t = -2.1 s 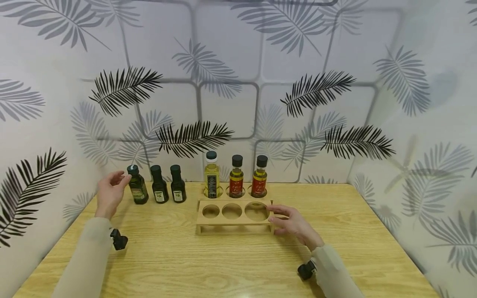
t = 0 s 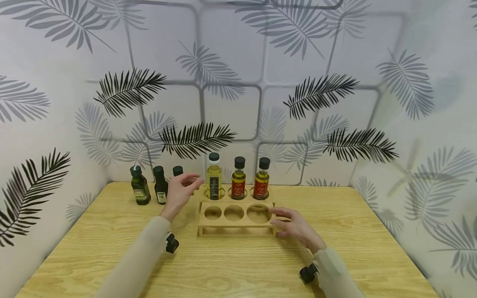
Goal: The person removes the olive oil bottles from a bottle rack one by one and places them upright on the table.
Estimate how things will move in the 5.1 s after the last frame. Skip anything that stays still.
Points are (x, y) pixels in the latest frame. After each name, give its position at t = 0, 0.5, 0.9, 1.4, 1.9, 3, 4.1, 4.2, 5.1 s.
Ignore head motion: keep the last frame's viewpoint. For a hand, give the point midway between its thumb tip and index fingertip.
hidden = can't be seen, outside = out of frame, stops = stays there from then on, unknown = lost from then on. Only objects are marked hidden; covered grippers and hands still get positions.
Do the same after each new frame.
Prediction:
yellow olive oil bottle with green cap and dark label: (215, 179) (215, 179) (215, 179) (214, 179) (215, 179) (211, 170) (190, 176) (188, 177) (174, 190)
left hand: (206, 176) (214, 172) (216, 171) (216, 171) (217, 171) (214, 161) (194, 166) (191, 167) (177, 178)

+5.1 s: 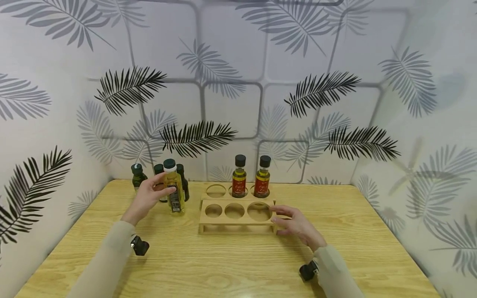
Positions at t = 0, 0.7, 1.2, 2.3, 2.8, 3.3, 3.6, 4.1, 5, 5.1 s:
left hand: (178, 176) (178, 179) (178, 179) (175, 177) (183, 178) (199, 178) (207, 176) (218, 172) (238, 171) (238, 171)

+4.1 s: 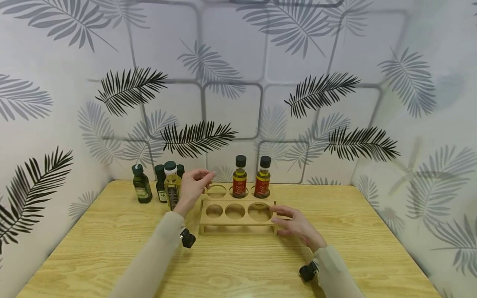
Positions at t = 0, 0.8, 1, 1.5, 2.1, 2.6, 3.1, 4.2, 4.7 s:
olive oil bottle with red label and black cap: (240, 180) (240, 180) (240, 180) (240, 179) (240, 180) (241, 172) (236, 169) (206, 177) (199, 181)
left hand: (219, 173) (238, 171) (239, 172) (242, 172) (243, 171) (243, 164) (240, 160) (212, 167) (206, 171)

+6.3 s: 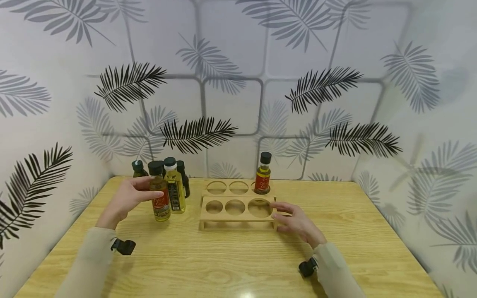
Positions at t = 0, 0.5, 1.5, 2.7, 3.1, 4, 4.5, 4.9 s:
left hand: (167, 182) (158, 180) (161, 180) (157, 175) (153, 173) (168, 176) (188, 180) (197, 180)

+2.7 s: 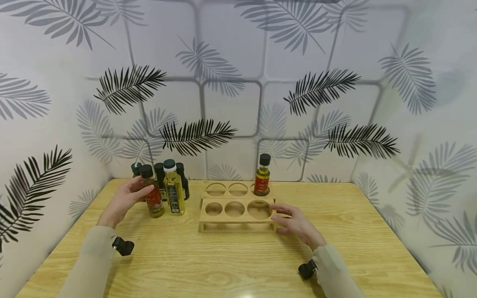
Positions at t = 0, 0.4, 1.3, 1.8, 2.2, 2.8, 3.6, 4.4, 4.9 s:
left hand: (157, 177) (152, 175) (167, 178) (188, 182) (197, 181) (211, 180) (224, 176) (236, 173) (244, 170)

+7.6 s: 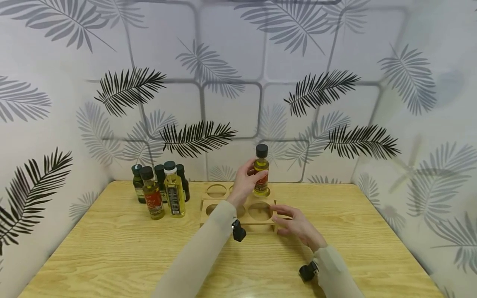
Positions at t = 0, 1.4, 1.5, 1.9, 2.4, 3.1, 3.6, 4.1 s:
olive oil bottle with red label and black cap: (262, 171) (224, 174) (222, 176) (217, 179) (206, 185) (183, 192) (168, 197) (153, 200)
left hand: (265, 162) (229, 165) (227, 166) (223, 168) (211, 174) (190, 182) (176, 189) (163, 194)

